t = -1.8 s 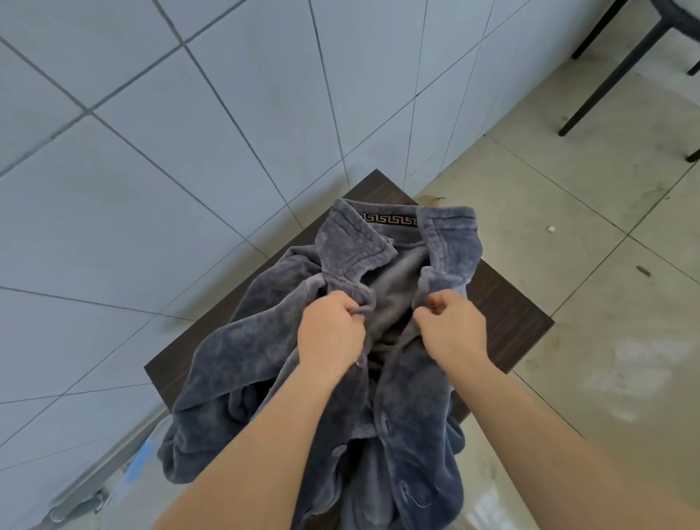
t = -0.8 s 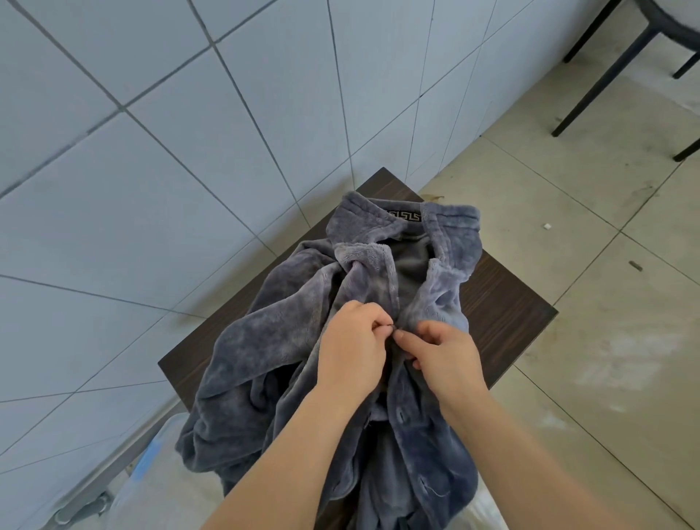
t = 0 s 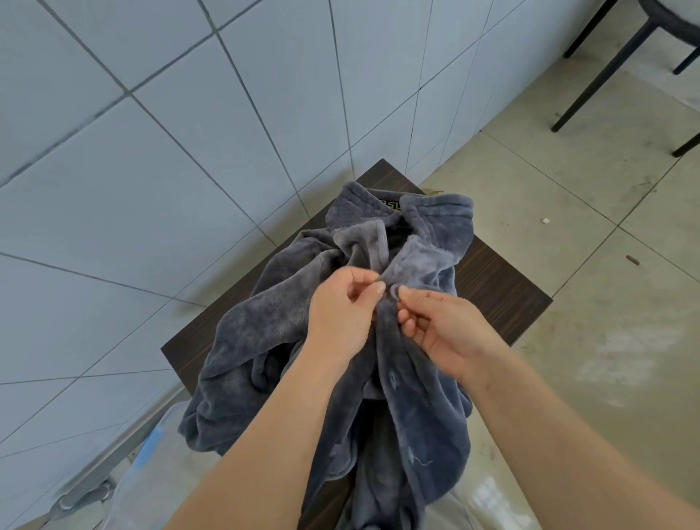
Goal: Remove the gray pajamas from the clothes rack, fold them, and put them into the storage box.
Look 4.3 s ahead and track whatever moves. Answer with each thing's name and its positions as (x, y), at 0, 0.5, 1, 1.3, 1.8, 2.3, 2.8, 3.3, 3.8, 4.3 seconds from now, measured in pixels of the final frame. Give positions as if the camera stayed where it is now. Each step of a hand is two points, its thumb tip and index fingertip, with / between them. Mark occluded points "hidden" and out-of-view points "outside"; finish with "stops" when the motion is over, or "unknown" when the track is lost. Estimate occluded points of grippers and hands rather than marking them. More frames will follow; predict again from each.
gray fleece pajama top: (361, 344) (358, 352) (353, 359) (351, 365) (350, 372) (338, 385) (337, 385) (344, 386) (346, 364) (347, 346)
left hand: (378, 285)/(380, 279) (373, 393)/(370, 389) (373, 391)/(368, 389) (372, 388)/(371, 381) (363, 372)/(365, 366) (355, 390)/(365, 386) (370, 386)/(373, 390) (375, 314)/(369, 305) (346, 398)/(353, 372) (360, 375)/(361, 370)
right hand: (396, 292)/(390, 294) (382, 383)/(386, 378) (407, 388)/(408, 391) (392, 404)/(393, 405) (391, 393)/(387, 405) (380, 404)/(366, 431) (366, 397)/(367, 408) (408, 306)/(397, 316) (361, 406)/(365, 397) (385, 373)/(405, 372)

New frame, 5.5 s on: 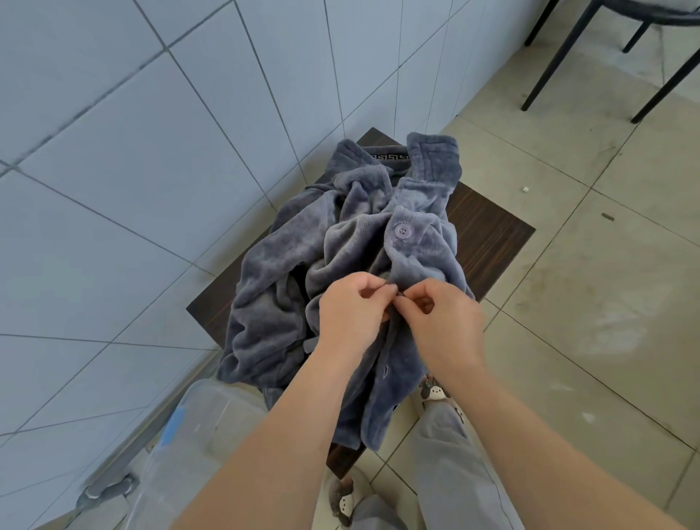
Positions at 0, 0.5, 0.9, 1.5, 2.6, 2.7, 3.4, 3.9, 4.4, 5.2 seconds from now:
gray fleece pajama top: (361, 279) (360, 285) (356, 290) (349, 296) (347, 293) (347, 292) (351, 292) (378, 324) (391, 299) hidden
left hand: (391, 285)/(392, 290) (386, 354)/(371, 335) (350, 350)/(348, 353) (366, 368)/(360, 367) (363, 329)/(366, 342) (368, 336)/(370, 338) (344, 283)/(338, 285) (347, 238)/(331, 279) (328, 212)/(321, 219) unknown
right hand: (397, 292)/(398, 299) (419, 328)/(423, 324) (385, 370)/(392, 367) (372, 369)/(374, 370) (363, 343)/(363, 344) (360, 346)/(360, 347) (432, 276)/(441, 271) (418, 205)/(429, 235) (412, 174)/(409, 171) unknown

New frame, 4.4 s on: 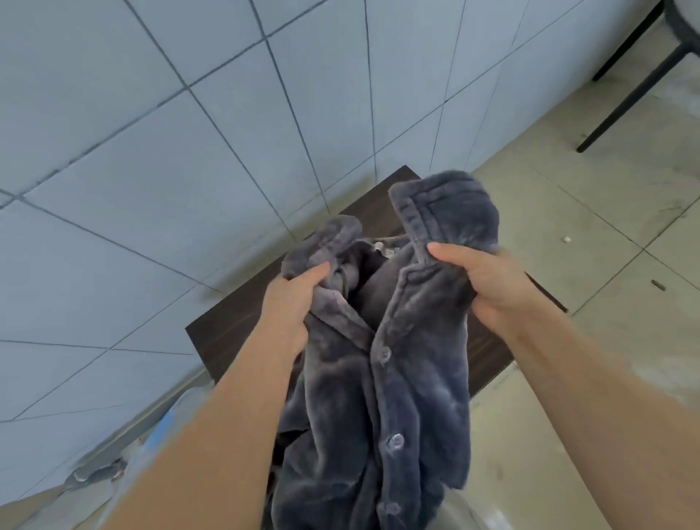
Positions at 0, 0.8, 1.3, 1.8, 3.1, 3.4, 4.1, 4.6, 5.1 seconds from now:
gray fleece pajama top: (383, 382) hidden hidden hidden hidden (275, 401) (356, 313) (363, 334) (348, 365)

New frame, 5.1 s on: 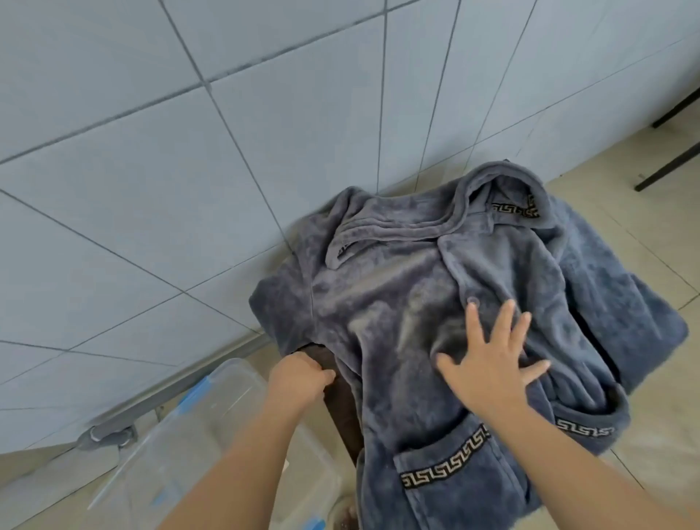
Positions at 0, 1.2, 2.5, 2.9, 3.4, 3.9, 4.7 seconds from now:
gray fleece pajama top: (465, 339) (410, 346) (454, 344) (459, 342) stops
left hand: (328, 372)/(322, 390) (74, 344)/(69, 343) (270, 364)/(280, 348) (327, 285)/(337, 254) (265, 293)/(252, 269) (299, 371)/(305, 348) (257, 312)/(269, 308)
right hand: (435, 355)/(470, 303) (347, 391)/(358, 302) (485, 263)/(487, 257) (508, 249)/(540, 218) (524, 252)/(540, 238) (538, 181)/(531, 197) (518, 293)/(536, 248)

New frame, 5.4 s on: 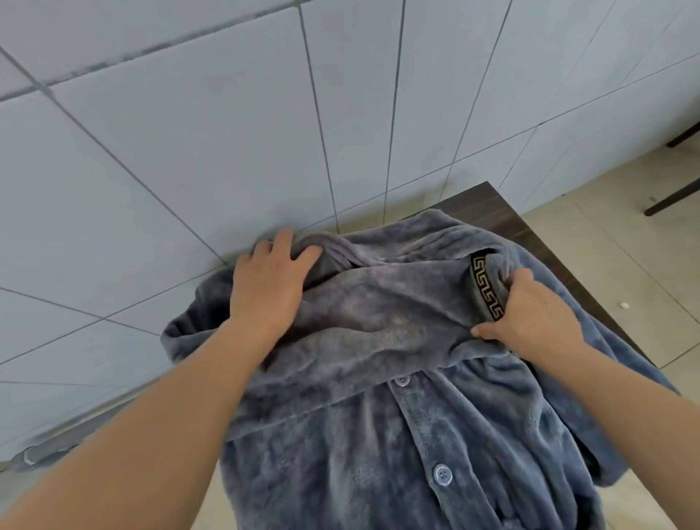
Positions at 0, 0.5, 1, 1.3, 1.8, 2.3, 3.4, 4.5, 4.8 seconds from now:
gray fleece pajama top: (407, 377) (409, 370) (405, 372) (408, 364) (399, 370) (412, 362) (435, 395) (390, 403) (387, 410)
left hand: (297, 271)/(308, 238) (339, 285)/(338, 258) (414, 316)/(415, 285) (414, 334)/(430, 277) (486, 320)/(483, 274) (471, 319)/(463, 270) (422, 217)/(434, 254) (272, 390)/(215, 334) (193, 351)/(208, 341)
right hand: (470, 325)/(506, 287) (446, 322)/(447, 281) (501, 279)/(506, 271) (509, 209)/(505, 213) (585, 366)/(592, 313) (686, 327)/(633, 340) (486, 276)/(460, 262) (475, 380)/(463, 328) (515, 335)/(517, 329)

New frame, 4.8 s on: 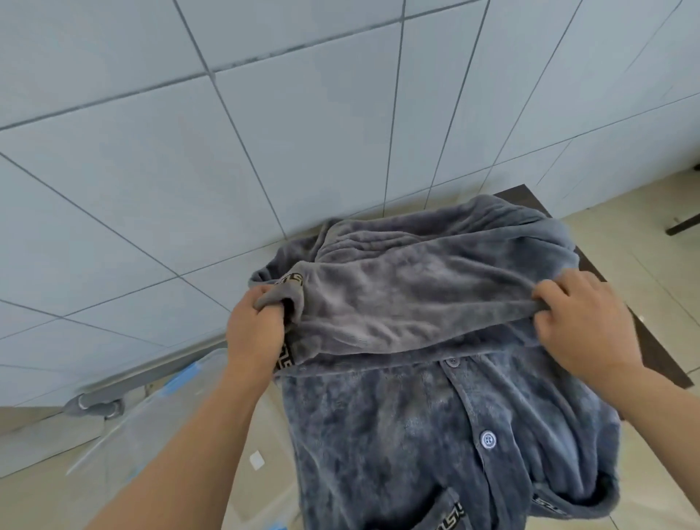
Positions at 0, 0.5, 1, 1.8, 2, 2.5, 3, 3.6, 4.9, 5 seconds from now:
gray fleece pajama top: (437, 361) (437, 355) (439, 351) (435, 332) (432, 336) (431, 337) (437, 331) (441, 335) (455, 373) (455, 374)
left hand: (276, 299)/(289, 292) (337, 296)/(328, 266) (348, 266)/(320, 244) (384, 239)/(363, 214) (399, 262)/(385, 224) (403, 251)/(401, 219) (436, 212)/(436, 185) (364, 218)/(359, 209) (383, 284)/(388, 283) (440, 308)/(422, 278)
right hand: (551, 309)/(551, 306) (505, 311)/(508, 277) (521, 240)/(534, 213) (468, 209)/(496, 197) (424, 249)/(418, 224) (428, 271)/(427, 231) (492, 224)/(504, 220) (469, 227)/(475, 211) (534, 292)/(521, 296) (473, 305)/(468, 275)

